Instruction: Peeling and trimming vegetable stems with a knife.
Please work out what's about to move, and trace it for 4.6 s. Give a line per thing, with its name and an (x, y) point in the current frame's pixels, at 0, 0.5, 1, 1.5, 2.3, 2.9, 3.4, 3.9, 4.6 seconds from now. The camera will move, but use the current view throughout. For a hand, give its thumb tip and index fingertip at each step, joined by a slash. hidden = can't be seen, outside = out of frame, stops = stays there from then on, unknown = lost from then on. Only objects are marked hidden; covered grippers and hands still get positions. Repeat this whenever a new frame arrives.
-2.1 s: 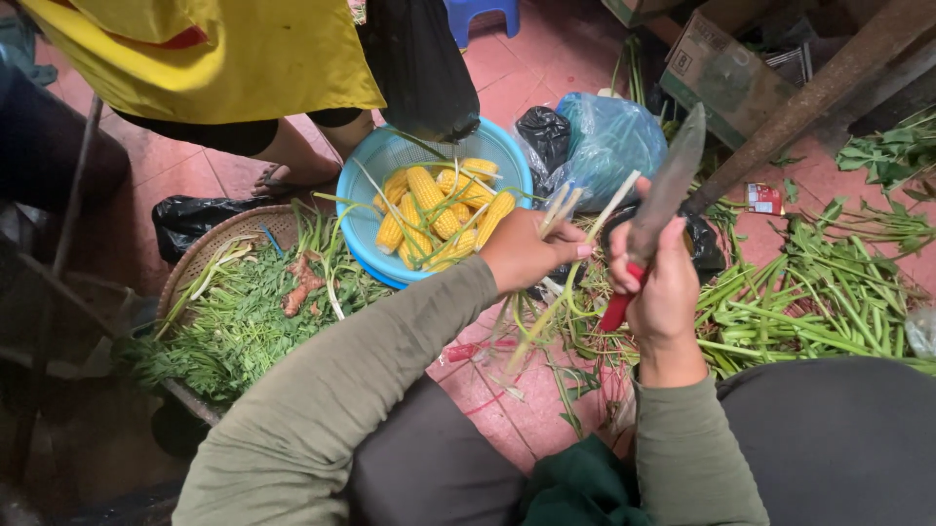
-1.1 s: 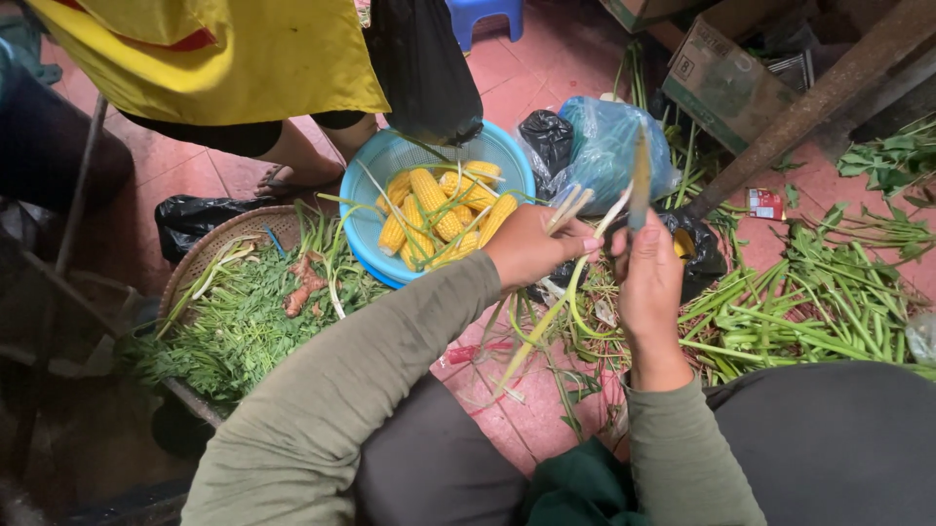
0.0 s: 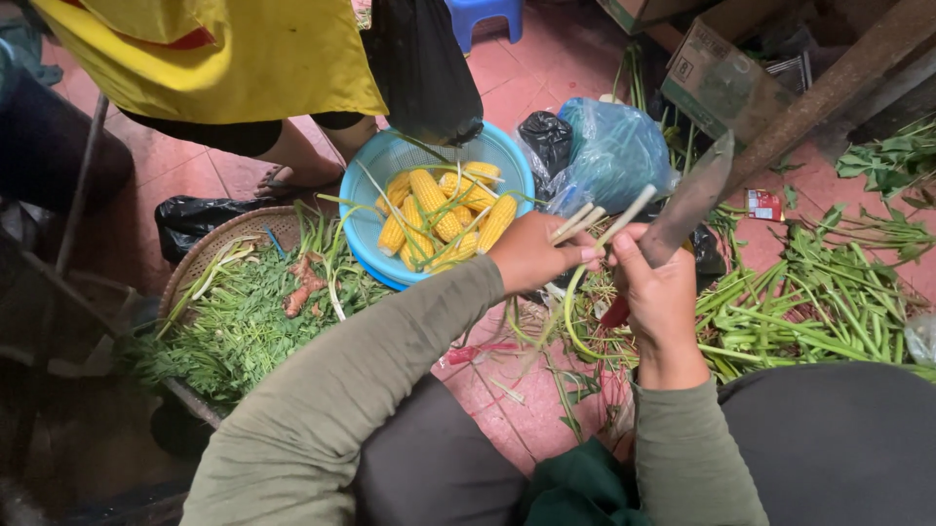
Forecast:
red-handled knife: (670, 229) (694, 235) (693, 231) (683, 232) (701, 227) (625, 240) (679, 230) (580, 291) (568, 256)
small bunch of trimmed scallions: (563, 234) (568, 237) (569, 235) (565, 235) (525, 179) (532, 194) (551, 231) (485, 206) (482, 216)
scallion with yellowed leaves: (588, 257) (595, 259) (594, 254) (592, 254) (584, 214) (564, 237) (579, 249) hidden hidden
left hand: (593, 256)/(595, 259) (595, 261)/(603, 265) (597, 259)/(598, 260) (589, 260)/(594, 253) (557, 195)/(557, 199) (558, 210)/(565, 209) (562, 252)/(568, 248) (466, 212)/(481, 200) (490, 229)/(488, 226)
right hand: (620, 239)/(614, 240) (623, 237)/(628, 236) (632, 236)/(633, 234) (635, 241)/(636, 240) (651, 226)/(648, 239) (580, 254)/(581, 246) (640, 224)/(642, 228) (564, 284)/(559, 283) (546, 251)/(544, 252)

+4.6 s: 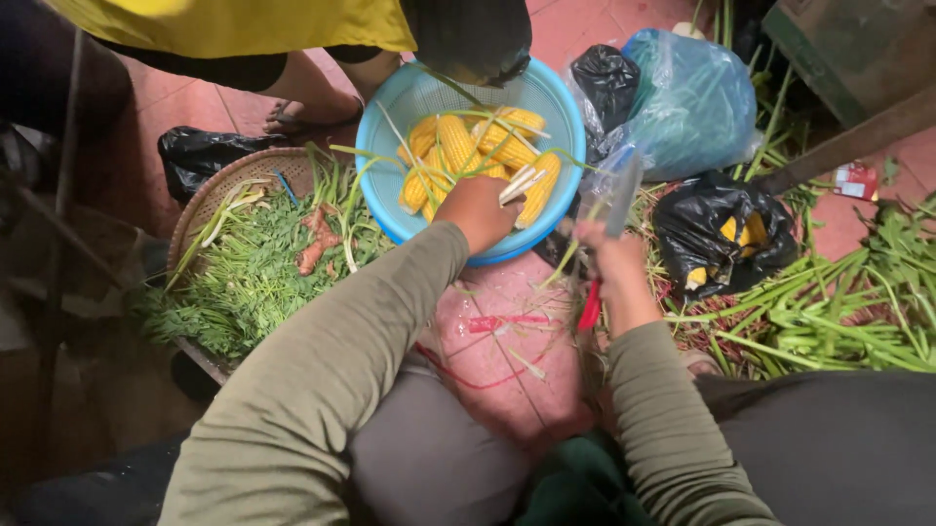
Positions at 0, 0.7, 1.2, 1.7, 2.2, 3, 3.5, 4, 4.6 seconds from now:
red-handled knife: (608, 237) (773, 221) (707, 231) (783, 231) (721, 247) (749, 227) (753, 227) (791, 242) (705, 234)
small bunch of trimmed scallions: (512, 190) (601, 227) (608, 234) (600, 226) (595, 239) (547, 212) (593, 226) (612, 213) hidden
long white-stemmed scallion: hidden (678, 212) (636, 243) (661, 226) (629, 245) (599, 213) (630, 232) (645, 216) (636, 230)
left hand: (521, 208)/(518, 202) (613, 275)/(601, 258) (621, 257)/(619, 242) (637, 250)/(636, 259) (629, 260)/(623, 245) (579, 227)/(573, 234) (618, 234)/(608, 234) (613, 228)/(622, 223) (600, 227)/(633, 147)
right hand: (584, 229)/(581, 230) (704, 217)/(702, 205) (649, 247)/(651, 234) (722, 230)/(717, 202) (651, 244)/(656, 229) (700, 229)/(698, 203) (697, 219)/(687, 235) (755, 208)/(737, 209) (636, 248)/(633, 230)

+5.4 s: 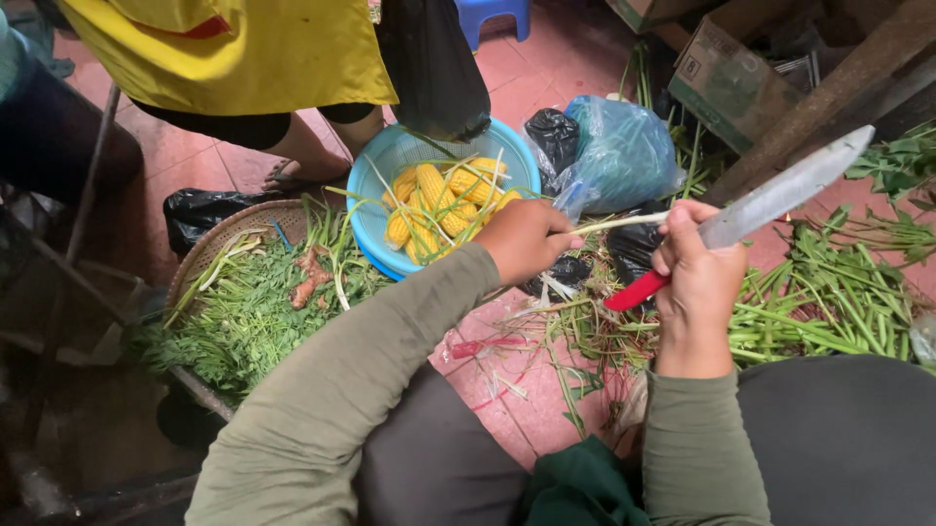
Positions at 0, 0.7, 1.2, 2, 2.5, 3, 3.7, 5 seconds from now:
red-handled knife: (734, 222) (670, 221) (720, 223) (669, 223) (687, 216) (673, 223) (684, 222) (698, 233)
long white-stemmed scallion: (588, 229) (585, 223) (571, 230) (590, 247) (578, 241) (595, 247) (603, 237) (604, 194)
left hand: (581, 241)/(570, 237) (583, 246)/(569, 236) (568, 245)/(558, 239) (597, 258)/(581, 263) (572, 259)/(561, 259) (587, 266)/(591, 277) (595, 246)/(594, 256) (609, 204)/(612, 196)
right hand: (680, 209)/(679, 206) (615, 226)/(614, 225) (673, 215)/(669, 219) (624, 220)/(621, 230) (638, 222)/(640, 210) (622, 226)/(614, 219) (634, 226)/(631, 237) (741, 218)/(682, 224)

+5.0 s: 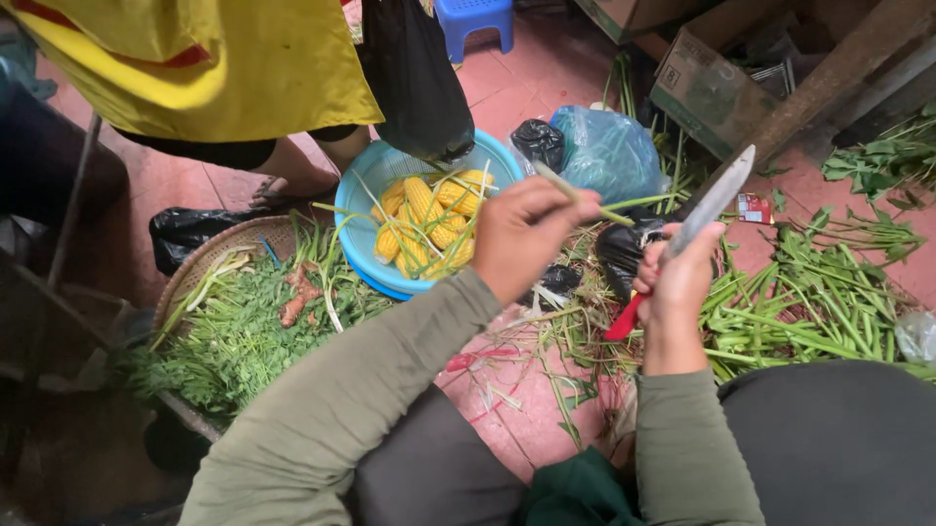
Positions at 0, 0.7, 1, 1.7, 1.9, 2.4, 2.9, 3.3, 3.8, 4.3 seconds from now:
red-handled knife: (683, 240) (643, 252) (597, 239) (645, 249) (652, 234) (618, 235) (576, 226) (581, 232) (636, 228) (674, 227)
long white-stemmed scallion: (588, 205) (553, 193) (551, 194) hidden hidden hidden hidden hidden hidden hidden
left hand: (593, 215)/(596, 207) (557, 193)/(560, 187) (564, 210)/(556, 205) (334, 210)/(309, 182) (295, 296)/(274, 323) (353, 308)/(333, 292) (333, 286)/(334, 258) (359, 315)/(365, 304) (357, 328)/(356, 324) (301, 271)/(311, 275)
right hand: (723, 224)/(667, 231) (668, 228)/(627, 245) (629, 232)/(585, 221) (682, 225)/(634, 226) (687, 210)/(643, 209) (641, 206)/(609, 207) (570, 216)/(567, 202) (550, 236)/(559, 215) (607, 228)/(617, 208) (637, 227)/(646, 205)

